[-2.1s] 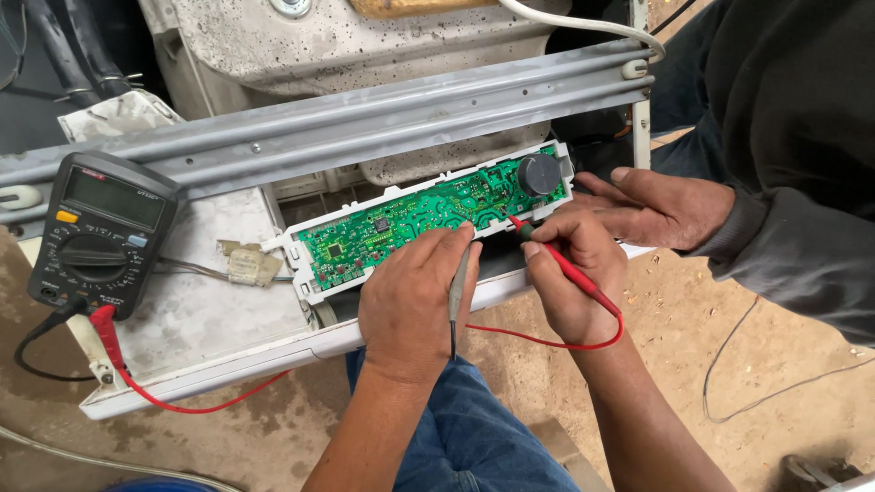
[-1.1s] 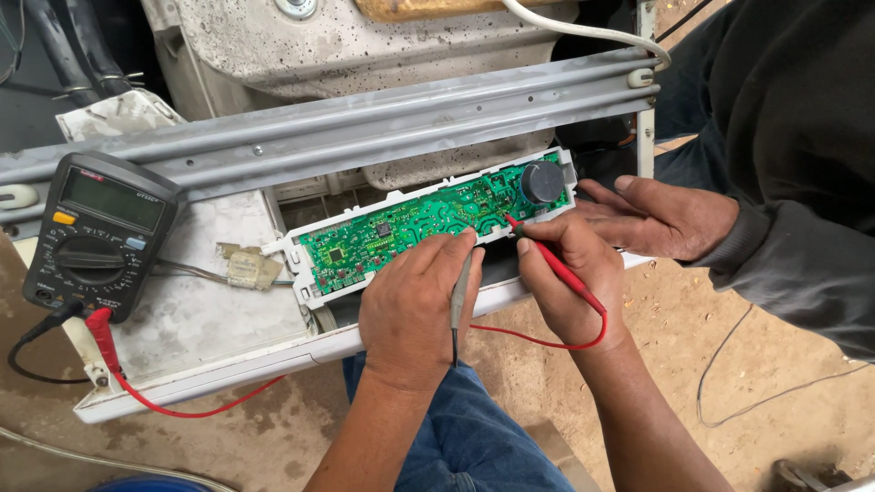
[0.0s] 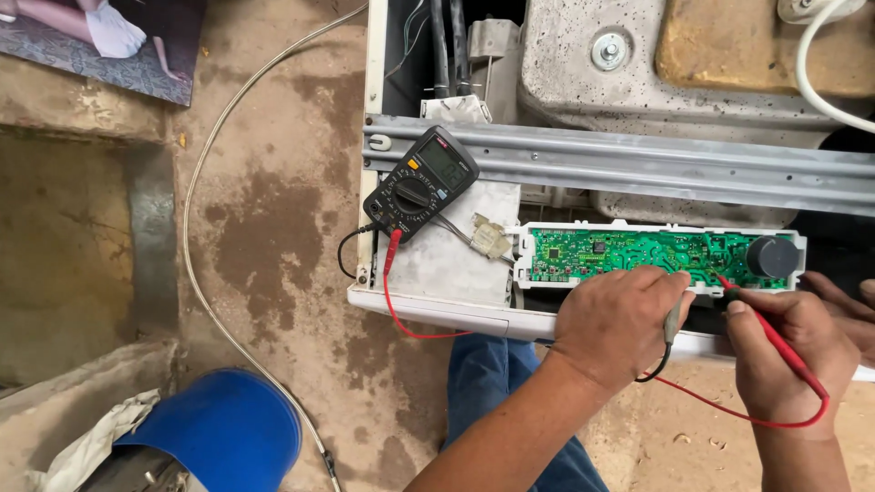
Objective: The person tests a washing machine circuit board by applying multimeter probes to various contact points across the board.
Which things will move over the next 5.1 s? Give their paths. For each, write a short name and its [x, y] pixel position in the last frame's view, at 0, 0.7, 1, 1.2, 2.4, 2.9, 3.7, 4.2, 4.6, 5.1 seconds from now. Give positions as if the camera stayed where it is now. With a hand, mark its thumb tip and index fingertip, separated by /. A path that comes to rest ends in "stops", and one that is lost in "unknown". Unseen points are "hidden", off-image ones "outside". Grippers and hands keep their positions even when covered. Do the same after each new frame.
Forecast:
red multimeter probe: [774, 338] [767, 344] [765, 339] [763, 338] [769, 337] [756, 332] [753, 330] [764, 326] [762, 326] [741, 319]
grey multimeter probe with black lead: [674, 312] [671, 323] [666, 319] [663, 322] [665, 324] [660, 311] [658, 315] [669, 312] [666, 312] [642, 316]
left hand: [691, 305]/[683, 288] [699, 308]/[694, 286] [696, 304]/[689, 282] [691, 306]/[686, 282] [687, 304]/[683, 284] [694, 298]/[693, 277] [690, 299]/[687, 277] [690, 297]/[685, 276] [688, 294]/[680, 276] [675, 290]/[672, 268]
right hand: [738, 308]/[748, 310] [740, 313]/[751, 307] [736, 308]/[748, 302] [734, 311]/[741, 303] [729, 309]/[738, 307] [729, 306]/[740, 299] [726, 304]/[735, 298] [729, 299]/[737, 300] [728, 300]/[738, 302] [717, 295]/[723, 288]

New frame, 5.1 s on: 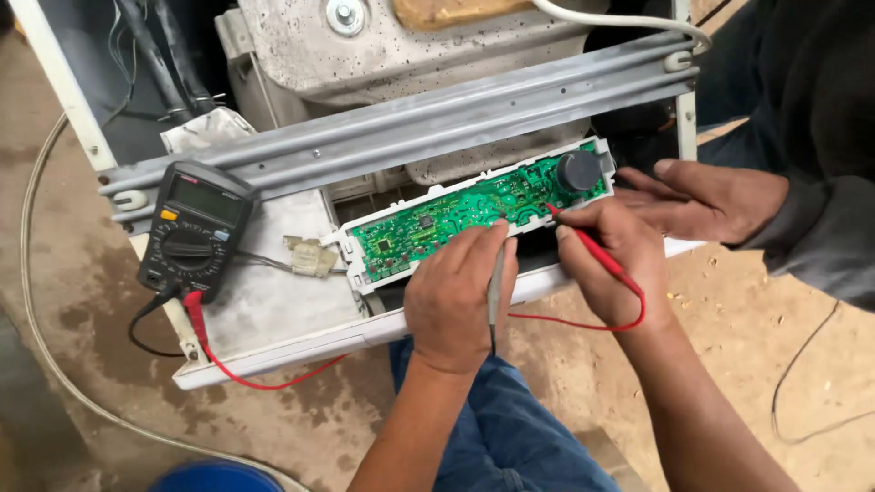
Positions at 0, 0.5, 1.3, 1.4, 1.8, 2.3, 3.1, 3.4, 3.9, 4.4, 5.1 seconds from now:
red multimeter probe: [592, 247] [598, 254] [594, 253] [594, 252] [593, 251] [594, 252] [595, 252] [600, 252] [598, 233] [590, 231] [576, 231]
grey multimeter probe with black lead: [495, 284] [493, 271] [508, 282] [513, 283] [523, 296] [524, 297] [524, 301] [528, 307] [526, 283] [521, 279] [509, 271]
right hand: [566, 232]/[570, 222] [568, 235]/[574, 227] [565, 235]/[572, 228] [565, 235]/[572, 228] [564, 236]/[571, 228] [565, 233]/[571, 227] [564, 233]/[569, 225] [568, 235]/[574, 226] [568, 218]/[574, 214] [562, 213]/[568, 206] [553, 214]/[559, 206]

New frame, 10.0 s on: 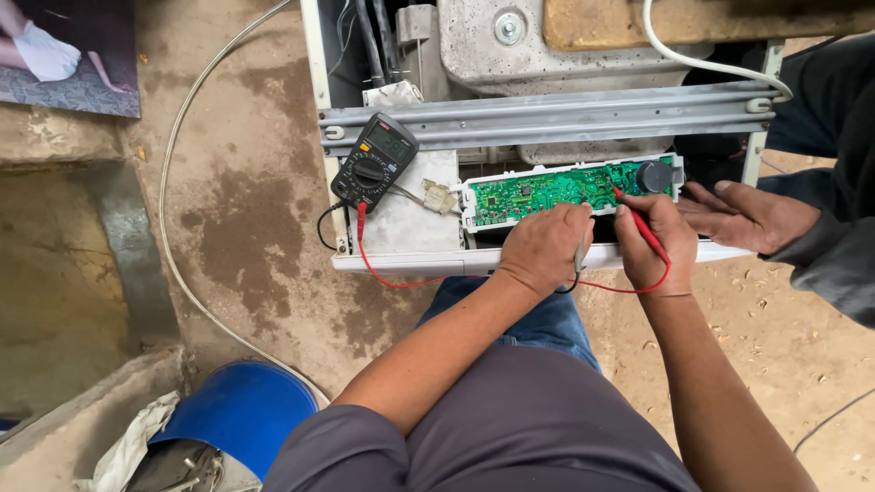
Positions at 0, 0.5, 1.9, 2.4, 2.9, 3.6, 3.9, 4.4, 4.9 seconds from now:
grey multimeter probe with black lead: [580, 249] [573, 238] [571, 189] [571, 191] [572, 190] [573, 192] [597, 199] stops
left hand: [591, 228]/[586, 212] [591, 222]/[586, 202] [587, 192]/[577, 182] [586, 192]/[575, 180] [587, 191]/[576, 180] [586, 194]/[576, 182] [585, 200]/[587, 185] [591, 202]/[592, 189] [592, 203]/[592, 190]

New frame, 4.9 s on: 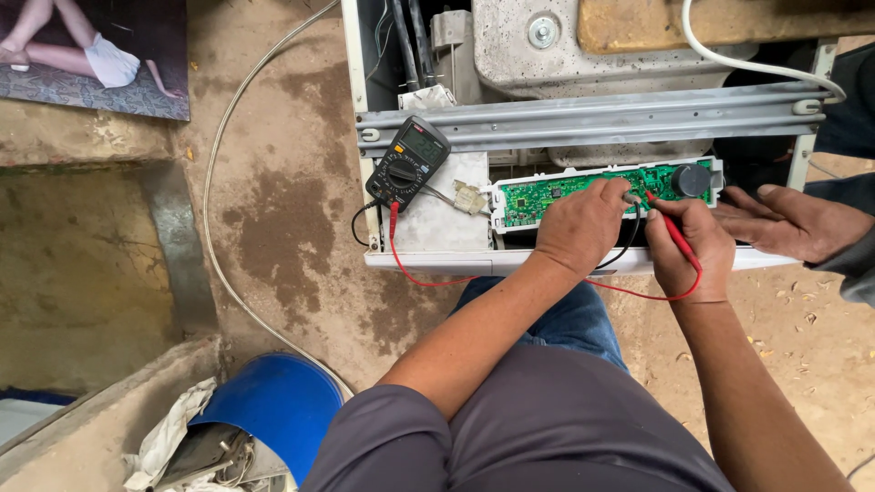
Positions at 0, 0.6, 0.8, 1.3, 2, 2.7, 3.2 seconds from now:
red multimeter probe: [674, 232] [672, 232] [675, 234] [657, 227] [656, 227] [671, 231] [678, 234]
grey multimeter probe with black lead: [630, 198] [630, 199] [629, 197] [602, 193] [602, 191] [622, 197] [628, 198]
left hand: [623, 202]/[623, 189] [622, 201]/[623, 188] [617, 199]/[618, 187] [616, 195]/[606, 183] [614, 194]/[605, 182] [617, 201]/[617, 186] [622, 204]/[621, 186]
right hand: [652, 213]/[661, 212] [651, 213]/[662, 208] [649, 215]/[656, 204] [638, 210]/[646, 202] [639, 211]/[646, 202] [649, 212]/[657, 210] [653, 212]/[663, 212]

